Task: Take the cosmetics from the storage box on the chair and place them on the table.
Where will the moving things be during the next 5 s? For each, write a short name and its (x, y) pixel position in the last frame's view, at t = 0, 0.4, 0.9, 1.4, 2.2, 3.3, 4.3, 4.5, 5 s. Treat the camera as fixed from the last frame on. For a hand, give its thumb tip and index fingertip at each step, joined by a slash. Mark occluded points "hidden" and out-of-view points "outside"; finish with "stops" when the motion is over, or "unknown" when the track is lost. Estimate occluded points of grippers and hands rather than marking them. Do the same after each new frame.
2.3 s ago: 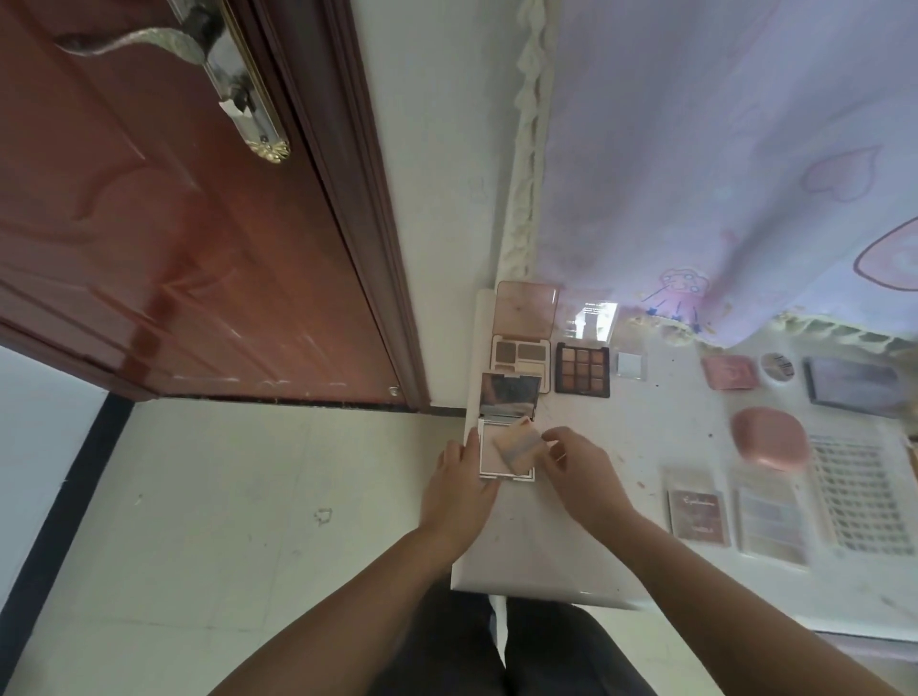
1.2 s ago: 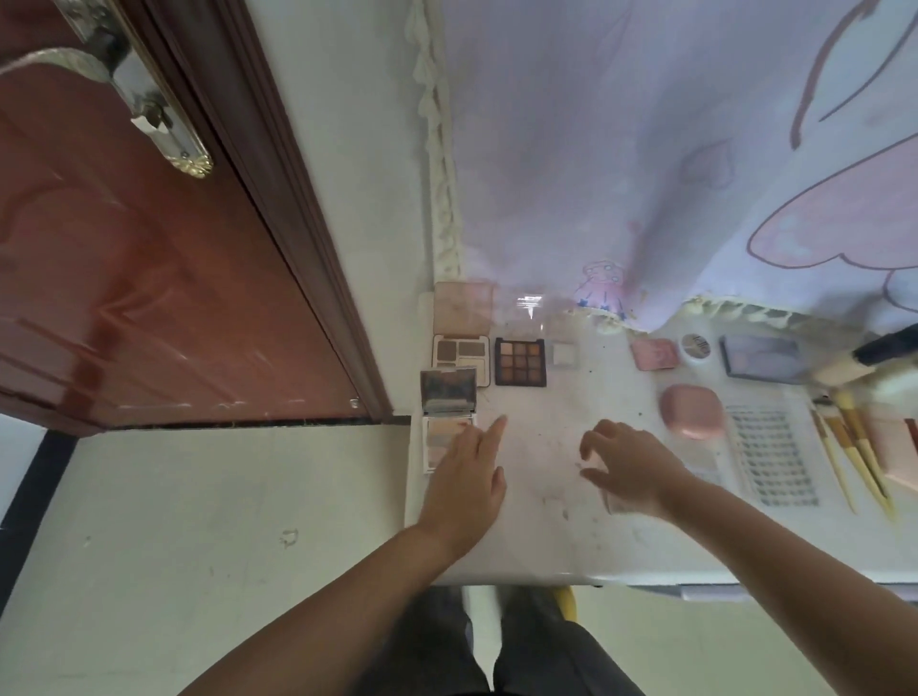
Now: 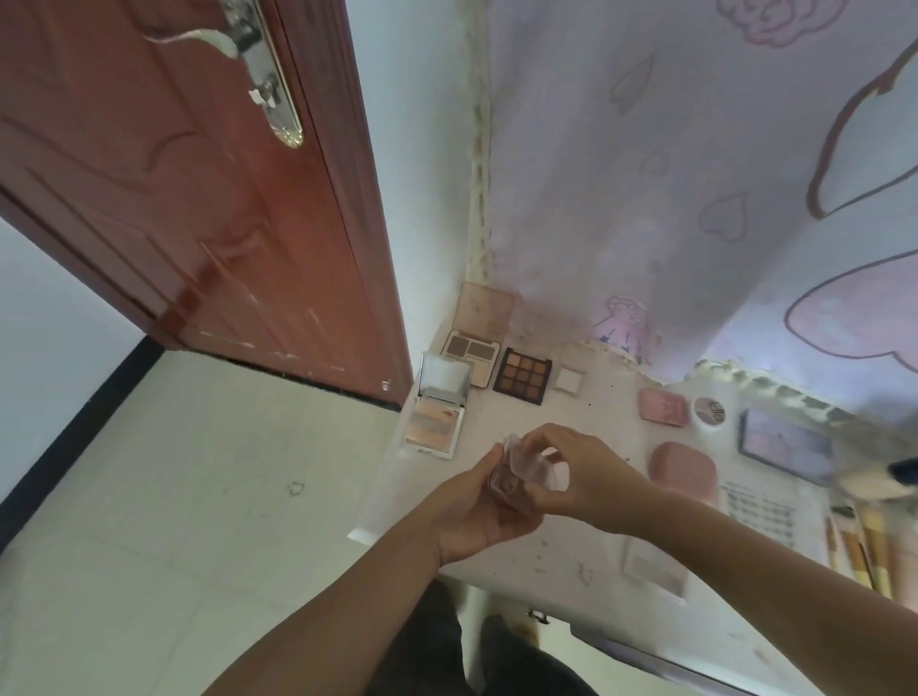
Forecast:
four-pan brown eyeshadow palette: (516, 479) (504, 472) (486, 444) (489, 435) stops
white nine-pan eyeshadow palette: (657, 565) (657, 565) (657, 565) (657, 565) (629, 544) (403, 501) (403, 493) stops
pink cushion compact: (683, 471) (683, 471) (683, 471) (683, 471) (683, 471) (683, 471) (672, 469) (672, 470) (596, 486)
left hand: (507, 441)/(543, 464) (486, 446)/(526, 472) (468, 455)/(483, 467) (483, 462)/(496, 469) (617, 517)/(630, 531) (379, 490)/(386, 487) (649, 489)/(638, 467) (655, 484)/(671, 491) (581, 467)/(607, 487)
right hand: (522, 490)/(518, 457) (535, 402)/(523, 417) (503, 383)/(495, 399) (532, 376)/(520, 375) (628, 561)/(632, 514) (413, 414)/(412, 427) (676, 507)/(678, 452) (665, 495)/(672, 445) (590, 522)/(592, 472)

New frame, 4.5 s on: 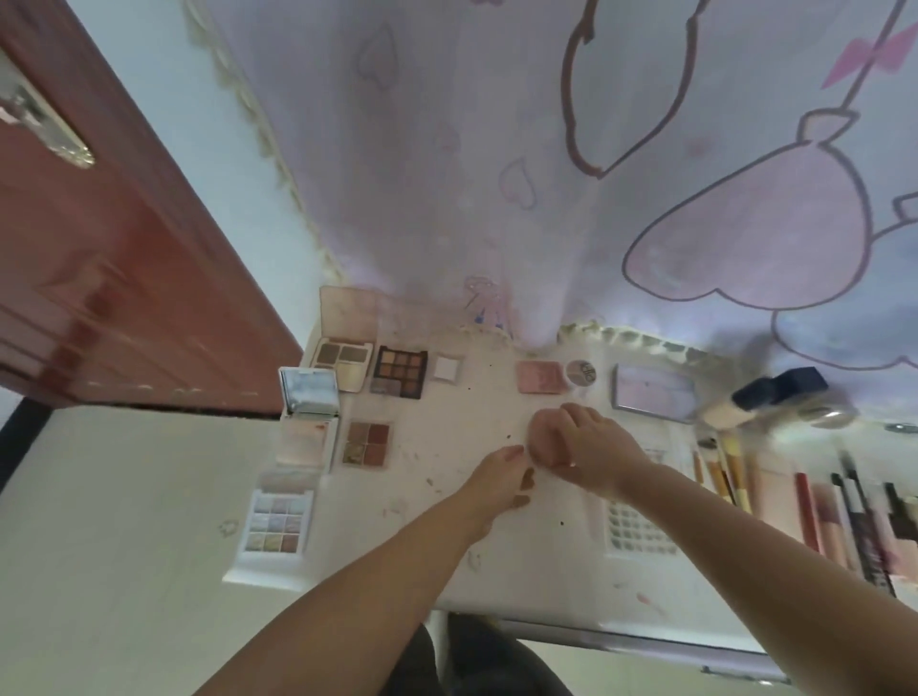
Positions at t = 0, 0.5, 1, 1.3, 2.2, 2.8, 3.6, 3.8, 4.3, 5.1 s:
pink cushion compact: (551, 438) (458, 476) (364, 542) (347, 535) stops
small pink blush palette: (539, 377) (539, 377) (539, 377) (539, 377) (528, 377) (478, 430) (476, 436) (479, 441) (489, 429) (446, 454)
left hand: (529, 457)/(544, 460) (435, 461)/(475, 472) (334, 536)/(388, 549) (333, 544)/(358, 552) (512, 426)/(523, 428) (468, 410)/(502, 428) (471, 427)/(497, 442) (470, 418)/(498, 424) (473, 403)/(510, 418) (426, 451)/(449, 453)
right hand: (544, 464)/(548, 413) (446, 515)/(450, 462) (381, 454)/(387, 472) (358, 455)/(366, 469) (534, 388)/(524, 363) (475, 442)/(478, 424) (464, 454)/(456, 424) (467, 427)/(472, 416) (481, 466)/(481, 432) (442, 382)/(441, 399)

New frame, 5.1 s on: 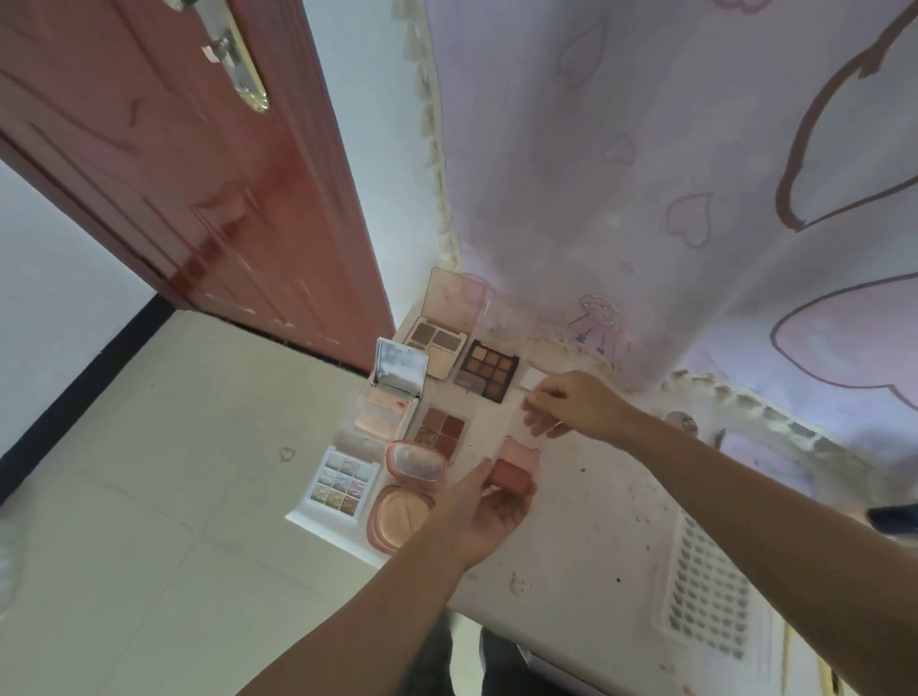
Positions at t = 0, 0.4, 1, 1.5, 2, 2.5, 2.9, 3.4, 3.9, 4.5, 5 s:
small pink blush palette: (514, 468) (488, 438) stops
small round concealer pot: hidden hidden (678, 425) (632, 496) (546, 531) (570, 493) (589, 412) (598, 395) (592, 392) stops
clear round concealer lid with lettering: hidden hidden hidden hidden hidden (648, 479) (645, 419) (630, 404) stops
rectangular lilac powder compact: (767, 465) (767, 465) (767, 465) (767, 465) (767, 465) (767, 465) (767, 465) (767, 465) (739, 462) (684, 482) (603, 507)
left hand: (497, 460)/(518, 468) (485, 473)/(482, 457) (605, 476)/(608, 474) (605, 483)/(637, 508) (539, 492)/(562, 542) (568, 469)/(579, 492) (606, 432)/(584, 394) (595, 411)/(590, 378) (606, 409)/(591, 381) (672, 437)/(726, 481) (615, 477)/(658, 508)
right hand: (530, 396)/(525, 413) (505, 375)/(499, 389) (667, 437)/(675, 416) (611, 509)/(601, 474) (541, 545)/(532, 472) (630, 498)/(644, 453) (632, 426)/(648, 395) (624, 418)/(637, 391) (736, 476)/(736, 440) (680, 512)/(679, 458) (629, 499)/(613, 468)

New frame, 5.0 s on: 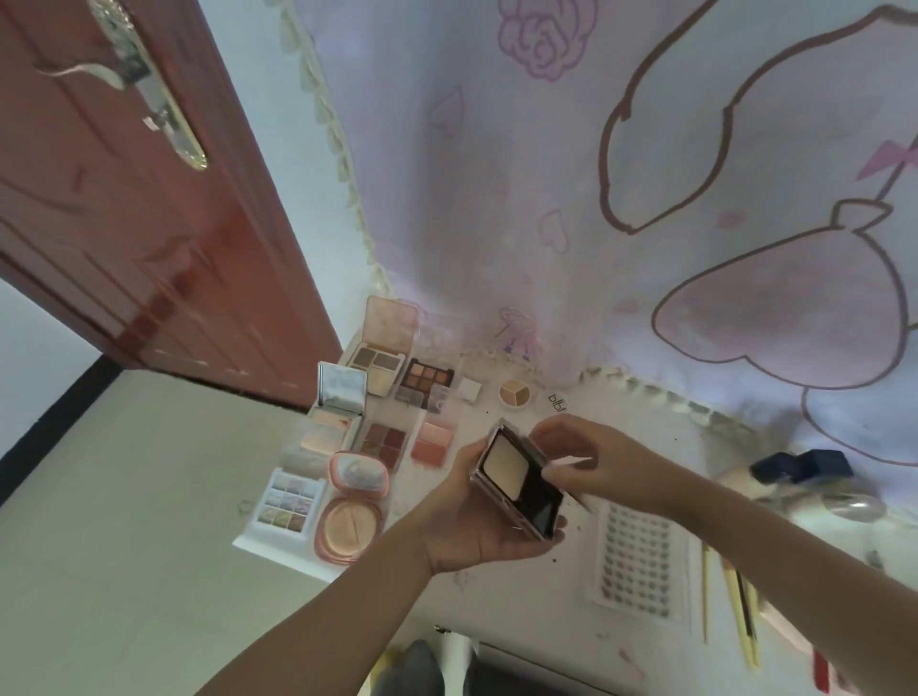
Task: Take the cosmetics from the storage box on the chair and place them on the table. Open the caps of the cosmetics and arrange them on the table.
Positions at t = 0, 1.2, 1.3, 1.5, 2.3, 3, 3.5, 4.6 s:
rectangular lilac powder compact: (518, 481) (499, 461) stops
false eyelash tray: (637, 558) (637, 558) (637, 558) (634, 549) (598, 566) (539, 599) (536, 594) (529, 596)
left hand: (517, 446)/(566, 476) (492, 487)/(489, 493) (522, 510)/(527, 517) (579, 527)/(578, 519) (634, 567)/(595, 508) (407, 545)/(422, 536) (378, 590)/(405, 573) (756, 507)/(746, 467)
right hand: (538, 469)/(523, 445) (552, 388)/(540, 378) (599, 422)/(588, 414) (667, 515)/(669, 483) (605, 545)/(586, 512) (577, 582)/(552, 568) (580, 580)/(564, 563) (797, 467)/(775, 459)

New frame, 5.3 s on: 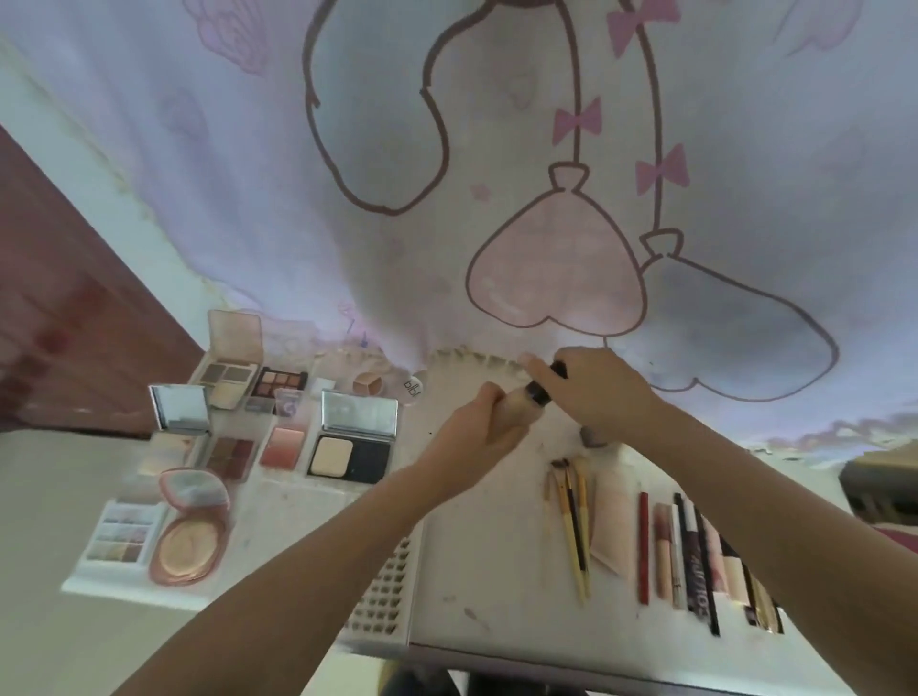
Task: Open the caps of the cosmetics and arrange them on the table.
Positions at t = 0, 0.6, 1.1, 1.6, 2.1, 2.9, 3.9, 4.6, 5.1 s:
beige foundation bottle: (515, 410) (414, 454) (388, 467) (387, 456) (390, 452) (396, 459) (397, 449) (427, 403) (445, 370)
black foundation cap with applicator wand: (544, 386) (456, 435) (431, 446) (443, 421) (471, 408) (483, 402) (489, 381) (510, 417) (478, 384)
left hand: (525, 426)/(507, 409) (431, 475)/(429, 442) (403, 490)/(402, 450) (395, 481)/(394, 424) (399, 477)/(397, 422) (408, 481)/(408, 439) (415, 466)/(411, 434) (441, 410)/(428, 387) (456, 372)/(438, 363)
right hand: (520, 357)/(559, 389) (425, 398)/(457, 448) (407, 416)/(431, 449) (425, 423)/(421, 421) (461, 406)/(451, 408) (473, 399)/(465, 397) (484, 378)/(473, 381) (503, 428)/(500, 413) (474, 394)/(476, 384)

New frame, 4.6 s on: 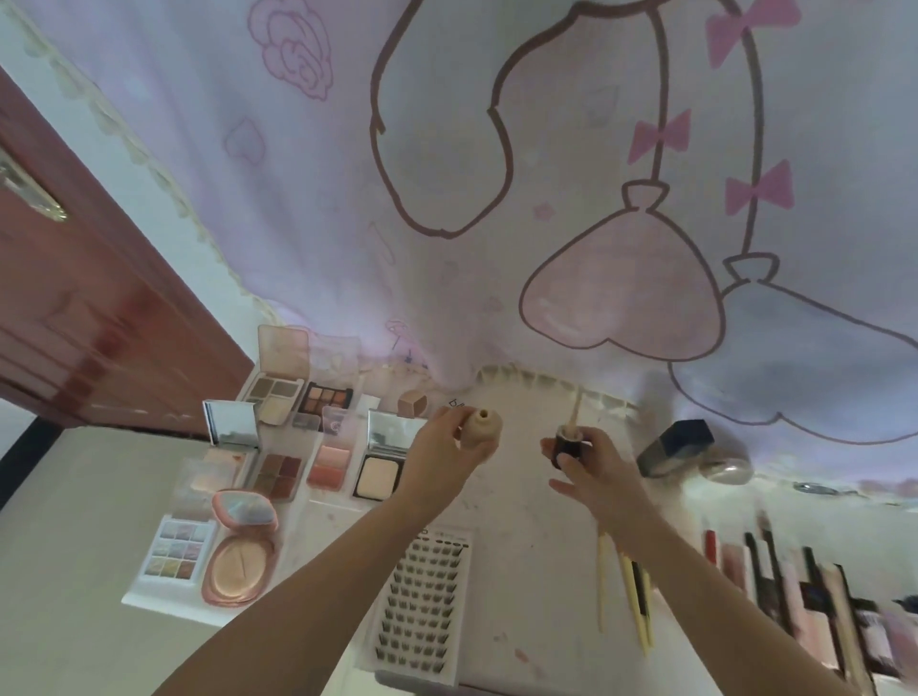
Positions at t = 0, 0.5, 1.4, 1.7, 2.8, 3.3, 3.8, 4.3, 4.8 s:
beige foundation bottle: (479, 428) (494, 389) stops
black foundation cap with applicator wand: (568, 446) (528, 405) stops
dark square pump bottle: (658, 456) (658, 456) (657, 456) (643, 439) (465, 452) (487, 425) (477, 426) (490, 430) (490, 430)
black square bottle cap: (687, 438) (687, 438) (678, 436) (666, 424) (542, 419) (521, 435) stops
white bottle with shiny rounded cap: (719, 475) (719, 475) (719, 475) (719, 475) (719, 475) (719, 475) (719, 475) (696, 469) (662, 445)
left hand: (495, 436)/(480, 411) (505, 392)/(486, 381) (652, 463)/(639, 422) (676, 448)/(662, 434) (481, 455)/(476, 436) (498, 426)/(478, 409) (495, 423)/(474, 397) (686, 491)/(685, 457) (679, 467)/(657, 429)
right hand: (559, 457)/(556, 441) (523, 414)/(525, 403) (676, 443)/(662, 418) (663, 430)/(660, 418) (524, 410)/(528, 412) (518, 443)/(527, 429) (547, 437)/(543, 406) (716, 469)/(694, 449) (674, 408)/(678, 439)

